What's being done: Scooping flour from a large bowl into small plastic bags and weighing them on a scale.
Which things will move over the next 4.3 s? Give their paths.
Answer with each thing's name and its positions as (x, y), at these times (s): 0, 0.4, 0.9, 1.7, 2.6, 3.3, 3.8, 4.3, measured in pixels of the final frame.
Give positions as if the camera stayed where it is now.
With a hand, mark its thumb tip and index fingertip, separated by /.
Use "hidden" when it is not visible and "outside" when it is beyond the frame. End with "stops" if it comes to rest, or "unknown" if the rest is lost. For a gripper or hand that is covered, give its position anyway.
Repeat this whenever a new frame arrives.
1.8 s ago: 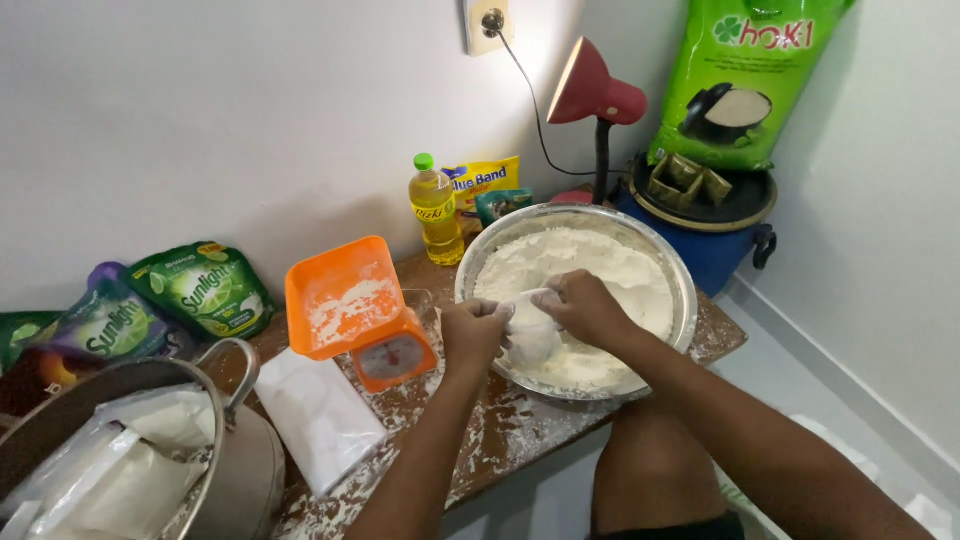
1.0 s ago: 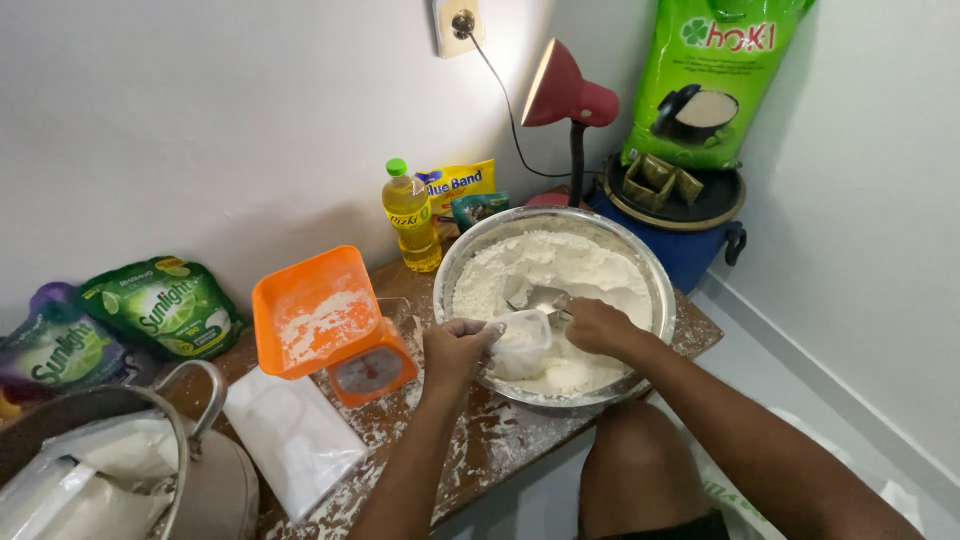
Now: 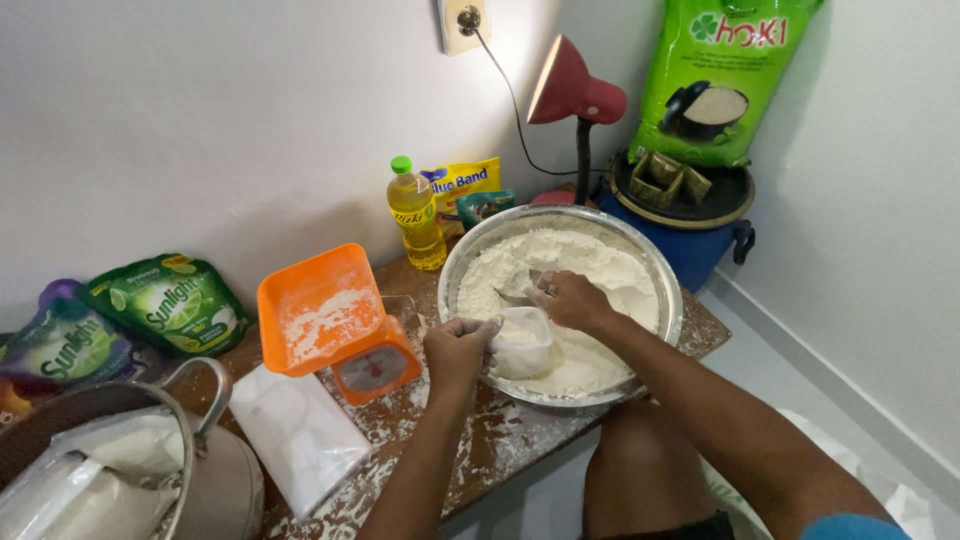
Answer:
metal flour scoop: (523, 287) (546, 266) (559, 297) (557, 323) (548, 326) (601, 275) (638, 297) (634, 295)
left hand: (495, 321)/(489, 331) (494, 310)/(489, 317) (501, 314)/(503, 318) (515, 321)/(516, 321) (517, 320)/(516, 322) (509, 322)/(507, 321) stops
right hand: (529, 288)/(536, 295) (562, 275)/(566, 274) (591, 291)/(590, 295) (564, 308)/(565, 308) (529, 317)/(526, 298) (596, 272)/(614, 261) (639, 286)/(639, 274) (561, 319)/(587, 342)

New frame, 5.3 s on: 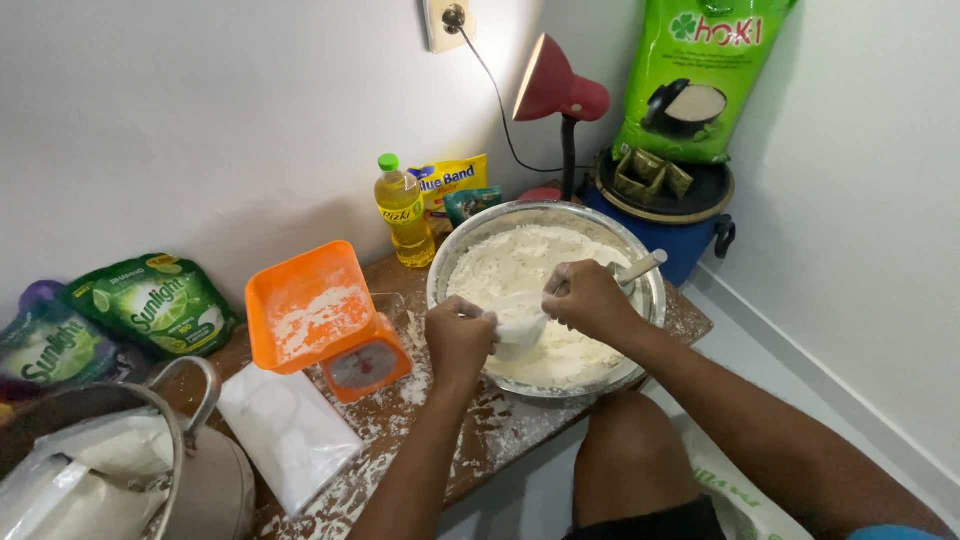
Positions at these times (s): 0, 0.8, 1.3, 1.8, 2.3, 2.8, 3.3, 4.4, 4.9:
small clear plastic bag of flour: (518, 326) (432, 238) (280, 264) (282, 291) (278, 296) (274, 296) (264, 279) (278, 278) (276, 278)
left hand: (490, 322)/(485, 319) (385, 220)/(388, 223) (216, 254)/(214, 251) (225, 293)/(226, 286) (234, 290)/(236, 297) (234, 285)/(237, 297) (251, 304)/(256, 306) (272, 350)/(256, 337) (264, 357)/(270, 335)
right hand: (544, 304)/(549, 300) (468, 197)/(465, 198) (305, 212)/(302, 216) (300, 244)/(298, 255) (276, 254)/(294, 271) (271, 262)/(299, 266) (281, 287)/(299, 286) (321, 317)/(325, 295) (270, 251)/(280, 226)

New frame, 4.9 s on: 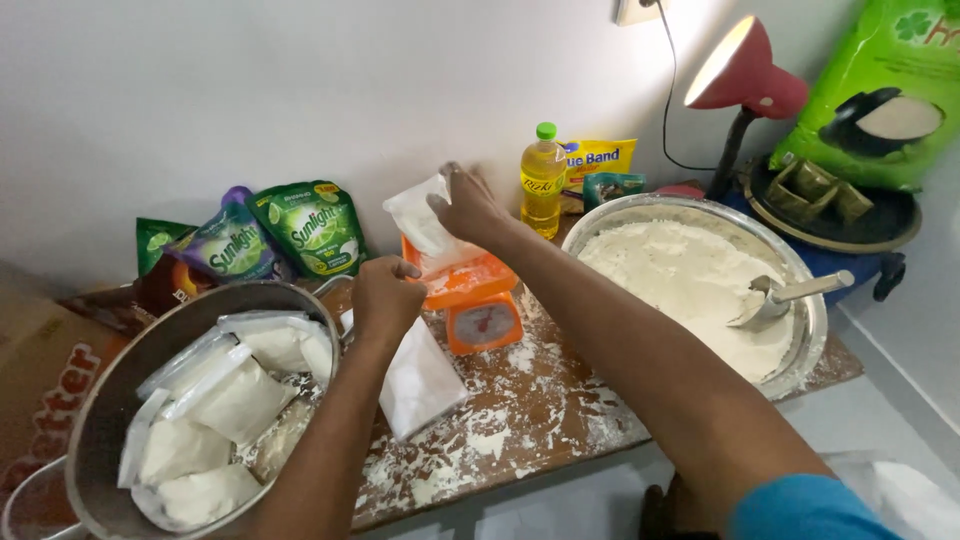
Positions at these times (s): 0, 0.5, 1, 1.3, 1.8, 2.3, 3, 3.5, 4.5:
small clear plastic bag of flour: (427, 222) (437, 232) (440, 244) (447, 240) (458, 230) (452, 227) (454, 237) stops
left hand: (410, 290)/(416, 272) (408, 287)/(418, 272) (395, 214)/(416, 263) (420, 238)/(428, 235) (426, 215)/(428, 208) (430, 224)/(427, 223) (426, 238)/(429, 234) (429, 223)/(427, 230) (430, 215)/(424, 229)
right hand: (431, 195)/(440, 174) (437, 196)/(436, 194) (461, 226)/(458, 227) (468, 213)/(470, 227) (473, 202)/(468, 198) (466, 201)/(459, 198) (471, 208)/(464, 208) (466, 209)/(463, 204) (459, 206)/(457, 198)

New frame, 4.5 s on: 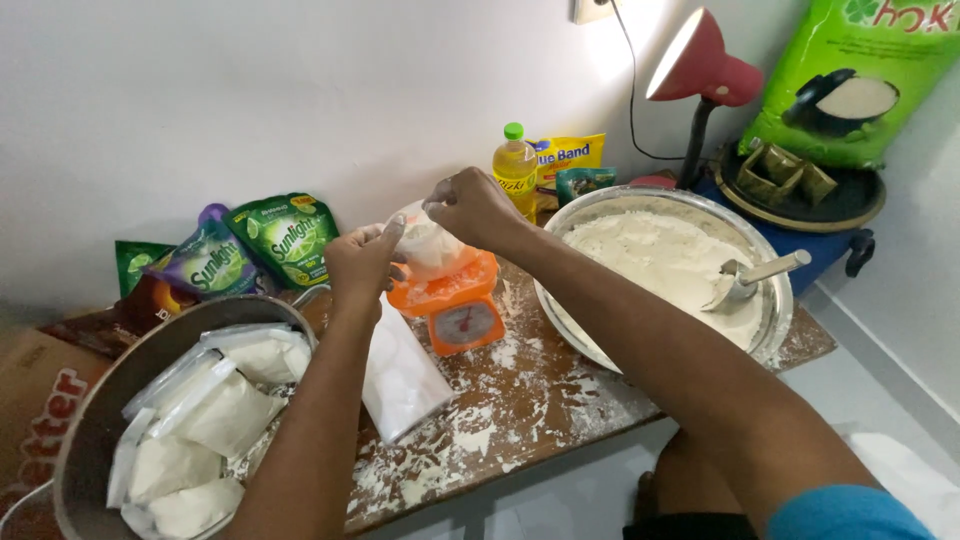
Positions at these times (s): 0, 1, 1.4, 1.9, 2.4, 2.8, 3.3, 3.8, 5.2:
small clear plastic bag of flour: (426, 241) (424, 241) (424, 241) (424, 241) (424, 241) (424, 241) (416, 229) (467, 178) (601, 305)
metal flour scoop: (737, 283) (737, 283) (737, 283) (737, 283) (737, 283) (737, 283) (737, 283) (737, 283) (723, 305)
left hand: (398, 221)/(395, 234) (447, 469)/(444, 471) (461, 464)/(460, 474) (463, 459)/(461, 469) (443, 428)/(454, 450) (376, 244)/(372, 237) (374, 220)/(382, 217) (424, 142)/(430, 155) (578, 292)/(573, 298)
right hand: (426, 210)/(425, 202) (499, 495)/(512, 500) (498, 499)/(519, 514) (497, 505)/(515, 514) (483, 412)/(481, 423) (437, 191)/(453, 216) (428, 197)/(437, 199) (482, 121)/(478, 144) (731, 278)/(736, 284)

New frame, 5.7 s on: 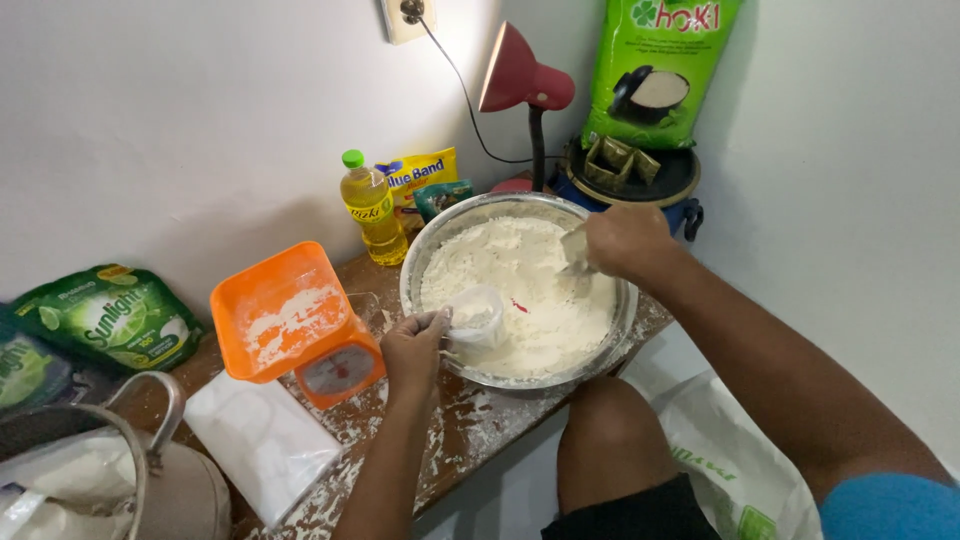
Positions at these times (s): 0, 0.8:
metal flour scoop: (579, 252) (542, 249)
right hand: (598, 244)/(607, 255) (560, 242)/(573, 242)

